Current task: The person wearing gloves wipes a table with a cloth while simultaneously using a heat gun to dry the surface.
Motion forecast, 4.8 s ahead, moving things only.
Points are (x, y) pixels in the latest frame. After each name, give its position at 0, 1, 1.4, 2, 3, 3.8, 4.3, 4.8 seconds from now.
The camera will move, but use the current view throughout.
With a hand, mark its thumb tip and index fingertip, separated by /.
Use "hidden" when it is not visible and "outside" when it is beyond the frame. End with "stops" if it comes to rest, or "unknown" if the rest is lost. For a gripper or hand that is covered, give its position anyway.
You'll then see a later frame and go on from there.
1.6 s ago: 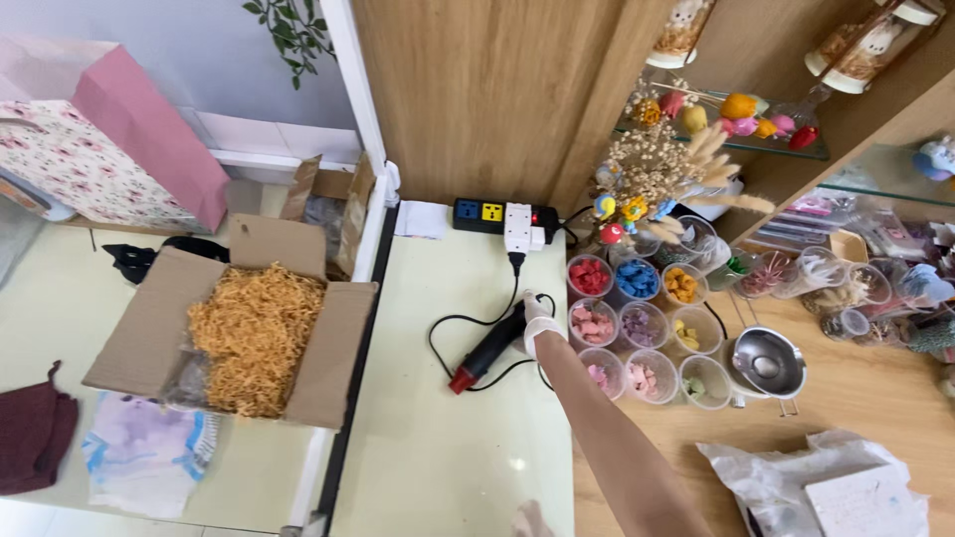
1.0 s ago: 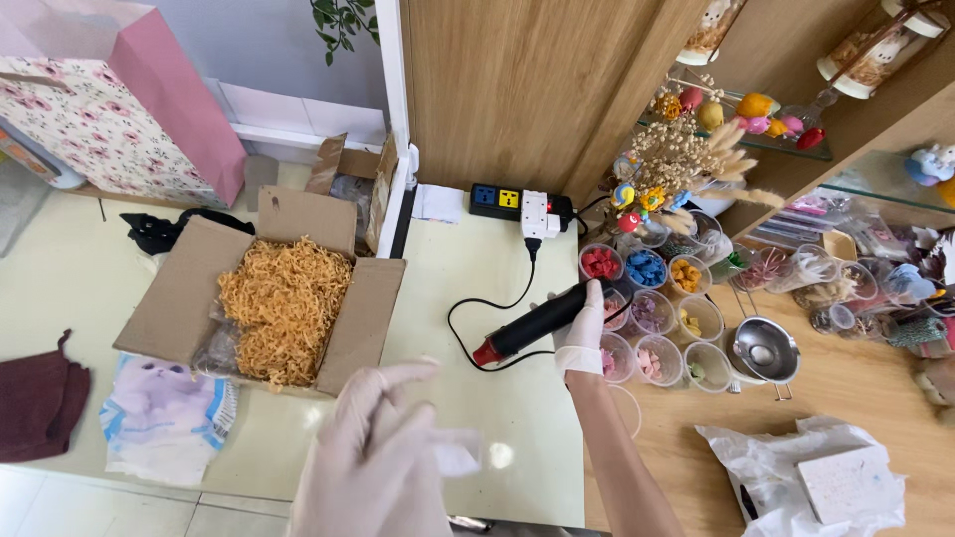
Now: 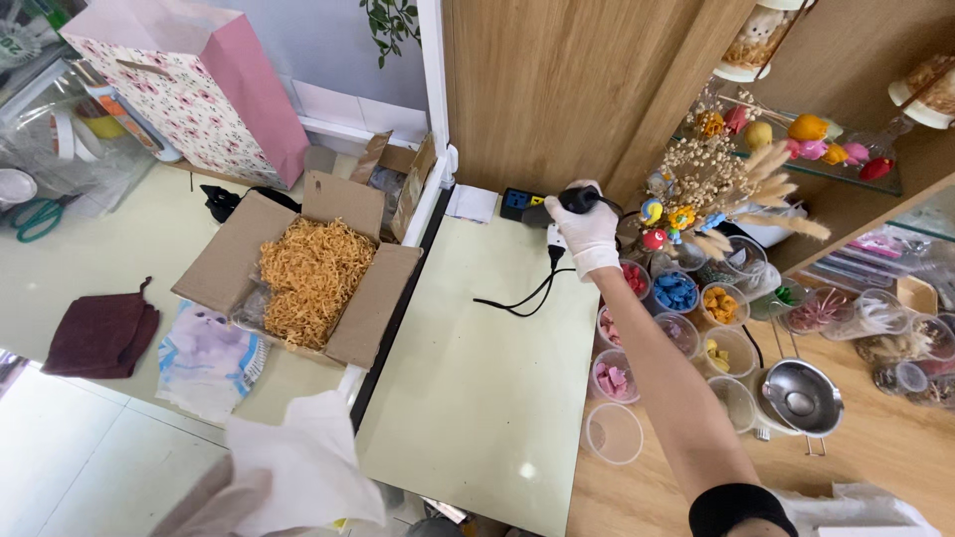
black heat gun with red nozzle: (560, 206) (527, 203) (499, 194) (493, 198) (558, 219) (566, 246) (558, 257) (558, 256)
white wiping cloth: (306, 462) (446, 373) (436, 384) (446, 394) (458, 395) (451, 344) (460, 373) (457, 393)
left hand: (278, 477)/(293, 451) (424, 385)/(425, 350) (418, 382)/(431, 369) (427, 409)/(426, 370) (444, 400)/(459, 382) (440, 364)/(437, 315) (446, 384)/(437, 364) (433, 389)/(443, 390)
right hand: (549, 196)/(565, 194) (524, 189)/(538, 188) (496, 181)/(512, 182) (488, 190)/(504, 184) (555, 215)/(575, 206) (566, 243)/(588, 235) (560, 256)/(581, 246) (558, 255)/(582, 246)

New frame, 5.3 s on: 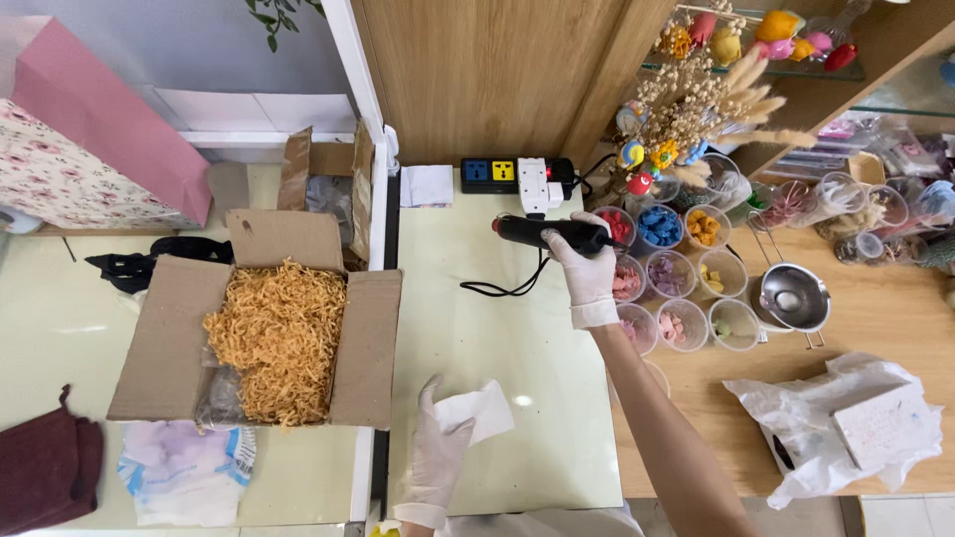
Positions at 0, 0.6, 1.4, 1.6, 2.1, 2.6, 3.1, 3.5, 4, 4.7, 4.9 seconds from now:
black heat gun with red nozzle: (549, 233) (556, 241) (566, 233) (571, 233) (568, 228) (538, 225) (480, 211) (461, 209) (437, 210) (450, 201) (450, 198)
white wiping cloth: (477, 412) (434, 227) (472, 202) (503, 204) (476, 198) (438, 212) (432, 287) (436, 298) (432, 301) (426, 303) (423, 302)
left hand: (472, 424)/(448, 389) (443, 258)/(439, 229) (486, 231)/(470, 203) (509, 235)/(504, 205) (485, 226)/(476, 199) (469, 236)/(447, 211) (452, 317)/(436, 283) (448, 335)/(437, 298) (461, 329)/(439, 301) (443, 337)/(436, 304) (444, 333)/(430, 301)
right hand: (549, 237)/(573, 219) (549, 247)/(574, 231) (569, 248)/(594, 229) (576, 247)/(603, 231) (573, 242)/(599, 224) (537, 238)/(563, 217) (474, 214)/(491, 199) (456, 210)/(475, 193) (427, 212)/(442, 190) (438, 199)/(456, 180) (437, 198)/(457, 182)

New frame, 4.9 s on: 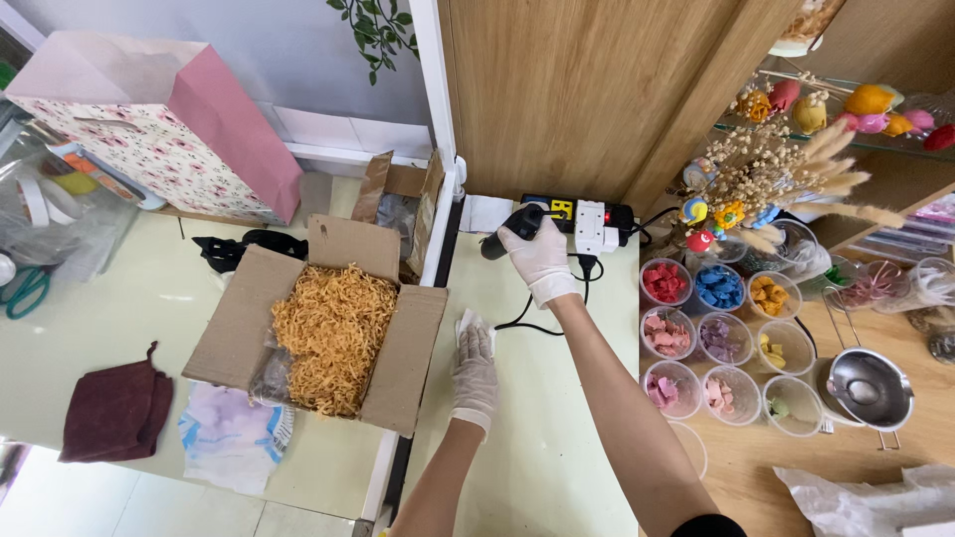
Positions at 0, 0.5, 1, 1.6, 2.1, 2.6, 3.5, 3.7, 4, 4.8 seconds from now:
black heat gun with red nozzle: (513, 231) (522, 236) (527, 235) (511, 250) (515, 252) (520, 248) (605, 253) (599, 249) (592, 259) (638, 333)
white wiping cloth: (472, 325) (473, 326) (473, 326) (473, 326) (474, 324) (473, 322) (467, 237) (520, 267) (483, 235) (540, 244)
left hand: (487, 360)/(478, 326) (487, 364)/(482, 330) (486, 366)/(479, 329) (486, 364)/(481, 327) (487, 361)/(482, 326) (488, 358)/(480, 323) (496, 262)/(479, 235) (527, 299)/(518, 265) (505, 267)/(494, 238) (548, 281)/(547, 252)
right hand: (501, 230)/(522, 217) (508, 233)/(530, 223) (514, 232)/(534, 222) (499, 246)/(517, 230) (502, 248)/(520, 233) (508, 248)/(528, 232) (607, 256)/(630, 237) (601, 256)/(624, 237) (596, 265)/(620, 247) (646, 345)/(678, 337)

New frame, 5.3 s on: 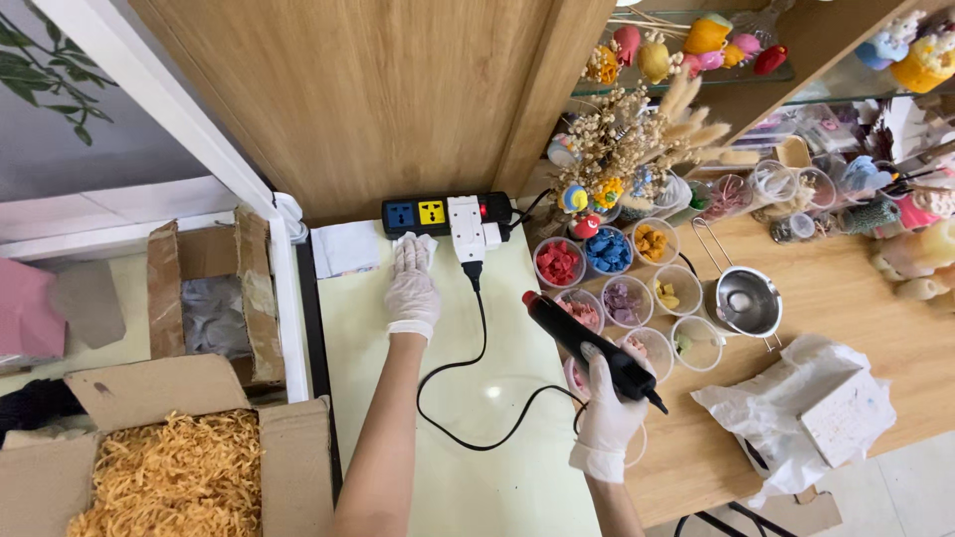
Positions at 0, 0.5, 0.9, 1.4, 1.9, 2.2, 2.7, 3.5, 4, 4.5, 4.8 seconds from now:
black heat gun with red nozzle: (588, 345) (580, 307) (574, 268) (577, 304) (586, 303) (581, 303) (588, 256) (569, 284) (583, 305) (588, 316) (583, 317)
white wiping cloth: (415, 248) (446, 251) (433, 255) (413, 226) (406, 225) (412, 219) (403, 270) (416, 243) (451, 255) (439, 260) (500, 243)
black power strip with white adapter: (446, 215) (446, 215) (446, 215) (436, 216) (422, 214) (432, 208) stops
left hand: (424, 276)/(416, 237) (459, 271)/(458, 240) (430, 267)/(435, 247) (428, 239)/(409, 187) (421, 240)/(394, 200) (426, 233)/(395, 197) (409, 279)/(384, 263) (393, 273)/(395, 254) (460, 273)/(473, 251) (444, 281)/(452, 267) (460, 282)/(486, 253)
right hand: (595, 360)/(623, 348) (584, 317)/(609, 304) (575, 274)/(599, 266) (589, 306)/(606, 295) (594, 309)/(614, 298) (591, 307)/(612, 294) (583, 264)/(608, 255) (576, 292)/(596, 279) (590, 316)/(609, 301) (598, 328)/(615, 316) (594, 330)/(610, 316)

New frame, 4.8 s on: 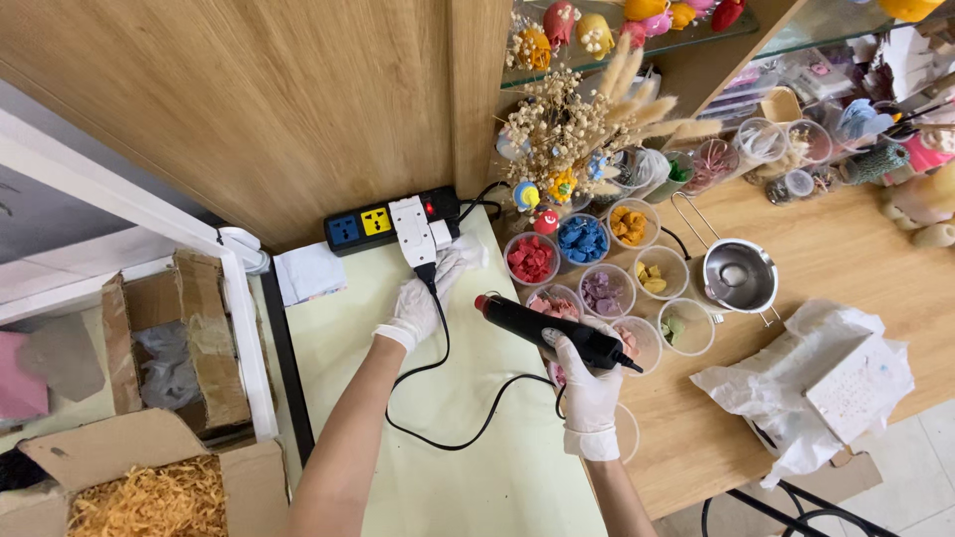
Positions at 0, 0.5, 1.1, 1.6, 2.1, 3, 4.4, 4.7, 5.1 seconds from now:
black heat gun with red nozzle: (549, 330) (564, 357) (573, 398) (567, 438) (592, 440) (570, 452) (568, 450) (580, 470) (592, 481)
white wiping cloth: (467, 252) (414, 265) (476, 260) (496, 280) (504, 337) (455, 399) (493, 460) stops
empty clear plastic cup: (618, 433) (618, 433) (618, 433) (618, 433) (618, 433) (618, 433) (618, 433) (707, 500) (655, 437)
left hand: (430, 298)/(455, 265) (426, 279)/(424, 262) (468, 294)/(472, 276) (482, 304)/(497, 274) (489, 343)/(511, 322) (460, 402)/(455, 365) outside outside/(727, 476) (626, 497)/(658, 448)
right hand: (561, 343)/(579, 325) (572, 375)/(590, 354) (579, 416)/(606, 392) (575, 458)/(600, 433) (583, 460)/(621, 443) (570, 477)/(601, 451) (596, 459)/(603, 433) (591, 483)/(608, 457) (602, 501)/(622, 468)

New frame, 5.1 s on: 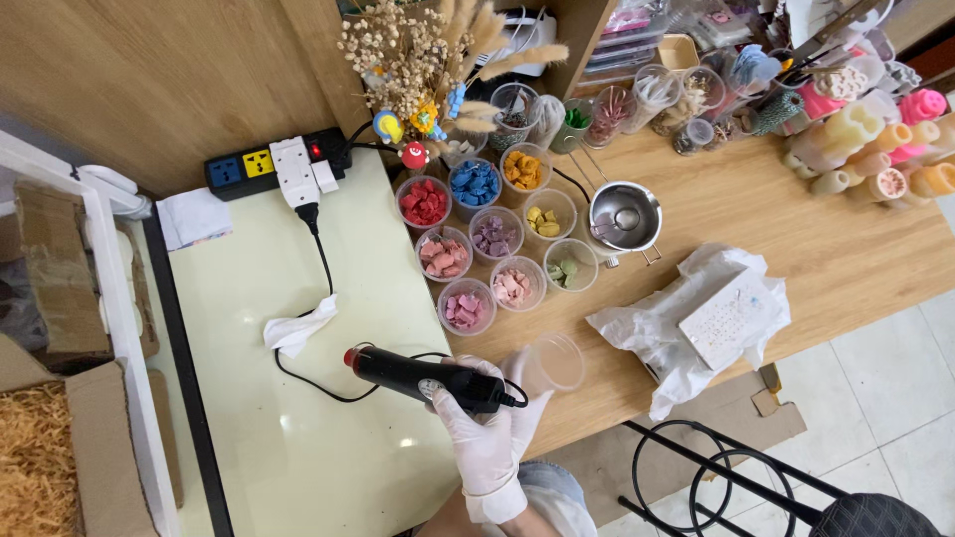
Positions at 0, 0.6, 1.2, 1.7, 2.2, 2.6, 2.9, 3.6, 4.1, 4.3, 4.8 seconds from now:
black heat gun with red nozzle: (425, 379) (420, 400) (442, 371) (421, 384) (416, 422) (426, 425) (435, 403) (394, 407) (175, 309) (189, 400) (245, 298)
white wiping cloth: (298, 327) (298, 327) (272, 321) (328, 287) (361, 305) (297, 275) (307, 319) (265, 387) (238, 440) (103, 338) (114, 278)
empty clear plastic cup: (546, 367) (516, 346) stops
left hand: (510, 418)/(543, 373) (385, 426)/(417, 390) (306, 314)/(300, 293) (358, 302)/(366, 282) (380, 340)/(396, 307) (325, 303)/(330, 268) (335, 342)/(339, 310) (311, 380)/(309, 363) (282, 398)/(316, 389) (174, 316)/(204, 293) (140, 241)/(164, 245)
right hand: (432, 395)/(456, 367) (436, 415)/(457, 381) (444, 387)/(474, 359) (426, 402)/(458, 377) (421, 442)/(451, 412) (437, 447)/(467, 416) (449, 430)/(480, 400) (412, 427)/(438, 391) (209, 355)/(211, 288) (215, 439)/(189, 364) (238, 299)/(243, 268)

